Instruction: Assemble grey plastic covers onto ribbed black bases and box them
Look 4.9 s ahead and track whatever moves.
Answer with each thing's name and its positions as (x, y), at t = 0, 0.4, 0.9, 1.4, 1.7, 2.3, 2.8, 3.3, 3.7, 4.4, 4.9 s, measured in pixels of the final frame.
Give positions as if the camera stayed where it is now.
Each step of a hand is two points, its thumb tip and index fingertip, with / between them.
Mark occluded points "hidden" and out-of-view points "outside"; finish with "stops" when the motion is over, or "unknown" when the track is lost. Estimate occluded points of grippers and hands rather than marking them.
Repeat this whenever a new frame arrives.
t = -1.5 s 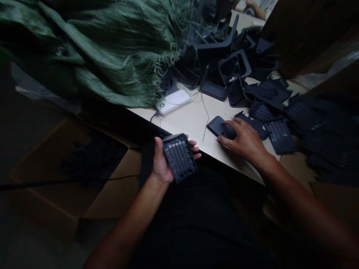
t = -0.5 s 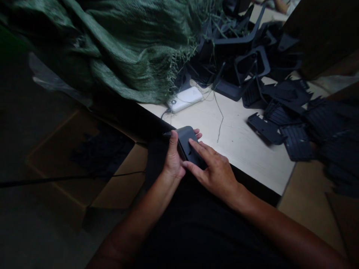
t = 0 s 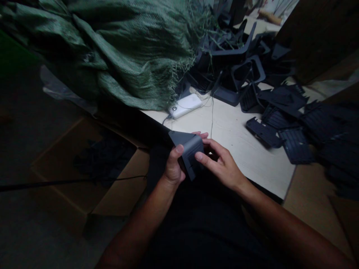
ribbed black plastic base: (182, 144) (186, 151) (189, 153) (183, 153) (183, 153) (183, 162) (177, 150) (182, 156) (191, 149) (192, 152) (181, 145)
grey plastic cover: (195, 155) (197, 165) (198, 162) (194, 164) (199, 166) (204, 167) (199, 147) (198, 144) (193, 162) (200, 163) (193, 163)
left hand: (181, 144)/(197, 135) (180, 131)/(191, 135) (186, 132)/(190, 140) (180, 129)/(182, 139) (183, 129)/(184, 134) (188, 138)/(187, 157) (182, 136)/(181, 145) (178, 137)/(183, 144) (195, 142)/(203, 143) (192, 145)/(196, 145) (180, 137)/(187, 140)
right hand: (195, 155)/(194, 144) (195, 165)/(191, 161) (194, 171)/(196, 166) (201, 166)/(199, 160) (210, 157)/(205, 161) (202, 148)/(211, 163) (213, 122)/(214, 129) (205, 144)/(198, 150) (195, 175)/(191, 173) (189, 176)/(190, 151) (205, 161)/(197, 160)

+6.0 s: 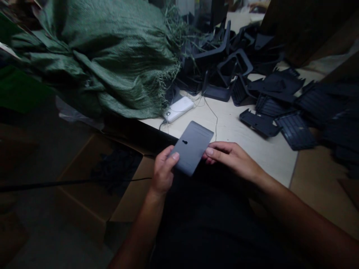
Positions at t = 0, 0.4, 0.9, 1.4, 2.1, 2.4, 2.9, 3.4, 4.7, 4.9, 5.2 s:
ribbed black plastic base: (179, 159) (184, 157) (192, 169) (207, 183) (195, 170) (191, 176) (83, 199) hidden hidden hidden hidden
grey plastic cover: (192, 148) (188, 171) (200, 179) (217, 195) (212, 172) (209, 174) (87, 194) hidden hidden hidden hidden
ribbed black plastic base: (217, 88) (217, 88) (217, 88) (217, 88) (217, 88) (217, 88) (217, 88) (217, 88) (216, 96) (219, 106) (207, 128)
left hand: (177, 154)/(182, 150) (185, 145)/(196, 147) (190, 155)/(201, 161) (203, 168)/(212, 170) (183, 155)/(197, 156) (182, 161)/(188, 167) (91, 202)/(96, 191) (175, 167)/(182, 161) (173, 159)/(176, 158) (178, 154)/(182, 155) (189, 147)/(204, 149)
right hand: (207, 148)/(202, 152) (195, 182)/(188, 179) (199, 192)/(197, 180) (209, 220)/(206, 191) (224, 171)/(219, 173) (216, 170)/(213, 168) (219, 146)/(217, 148) (231, 141)/(228, 139) (228, 96)/(222, 97) (224, 105)/(218, 105) (236, 115)/(229, 115)

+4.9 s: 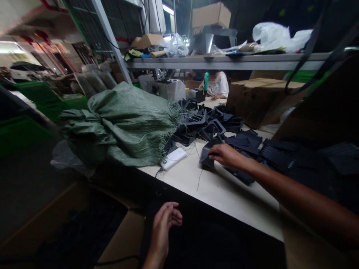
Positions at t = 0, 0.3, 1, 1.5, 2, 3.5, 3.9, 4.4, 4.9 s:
ribbed black plastic base: (208, 156) (199, 176) (169, 215) (180, 219) (183, 209) (167, 197) (172, 204) (176, 205) (171, 217)
grey plastic cover: (241, 175) (239, 173) (234, 168) (221, 176) (219, 176) (180, 206) (181, 218) (184, 212) (188, 217)
left hand: (174, 204)/(178, 205) (185, 196)/(199, 197) (158, 197)/(179, 191) (160, 193)/(187, 191) (161, 191)/(185, 186) (164, 200)/(182, 184) (162, 185)/(173, 185) (174, 183)/(179, 189) (183, 194)/(173, 211)
right hand: (210, 157)/(207, 156) (218, 167)/(214, 166) (236, 173)/(235, 166) (221, 173)/(222, 169) (218, 186)/(218, 174) (178, 205)/(181, 194) (177, 217)/(179, 211) (181, 221)/(187, 213) (189, 206)/(193, 208)

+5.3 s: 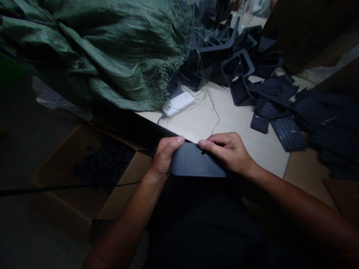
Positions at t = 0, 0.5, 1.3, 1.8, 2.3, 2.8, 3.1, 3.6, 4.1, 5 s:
ribbed black plastic base: (176, 159) (165, 144) (180, 147) (179, 147) (179, 147) (172, 146) (177, 146) (218, 117) (222, 109) (217, 149)
grey plastic cover: (197, 161) (185, 133) (183, 161) (186, 155) (186, 155) (183, 164) (188, 163) (232, 126) (232, 119) (238, 150)
left hand: (183, 136)/(183, 153) (164, 130)/(165, 141) (182, 135)/(188, 136) (177, 135)/(183, 136) (173, 135)/(179, 135) (174, 137)/(178, 138) (176, 137)/(181, 138) (209, 110)/(215, 118) (217, 98)/(223, 105) (215, 138)/(216, 145)
right hand: (199, 143)/(204, 154) (215, 114)/(213, 119) (187, 170)/(184, 165) (185, 160)/(185, 160) (173, 173)/(174, 141) (195, 166)/(186, 161) (201, 164)/(191, 164) (236, 116)/(233, 123) (243, 113)/(232, 117) (236, 135)/(233, 140)

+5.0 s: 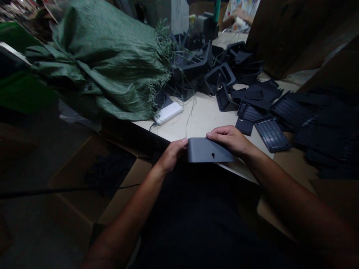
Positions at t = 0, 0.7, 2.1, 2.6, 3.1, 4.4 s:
ribbed black plastic base: (191, 150) (190, 161) (133, 158) hidden hidden hidden
grey plastic cover: (210, 150) (197, 148) (146, 164) hidden hidden hidden
ribbed black plastic base: (226, 99) (226, 99) (226, 99) (226, 99) (226, 99) (210, 116)
left hand: (188, 140)/(192, 147) (186, 162)/(192, 155) (128, 151)/(134, 153) (121, 154)/(126, 151) (151, 148)/(154, 148) (171, 140)/(174, 147)
right hand: (205, 136)/(208, 142) (200, 141)/(196, 143) (167, 147)/(170, 144) unknown

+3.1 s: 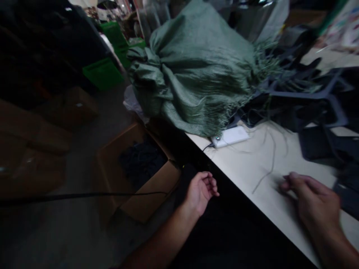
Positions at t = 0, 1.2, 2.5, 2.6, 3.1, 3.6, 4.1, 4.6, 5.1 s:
ribbed black plastic base: (317, 143) (284, 158) (210, 182) (214, 185) (222, 199) (221, 185) (228, 176) (222, 172) (222, 172)
grey plastic cover: hidden hidden outside outside (282, 178) (277, 167) (279, 175) (244, 177) (245, 179)
left hand: (207, 175)/(211, 176) (246, 186)/(243, 192) (224, 203)/(220, 201) (227, 200)/(229, 204) (221, 171)/(262, 200) (216, 158)/(242, 167) (220, 149)/(242, 156) (225, 155)/(244, 162) (229, 158)/(249, 165)

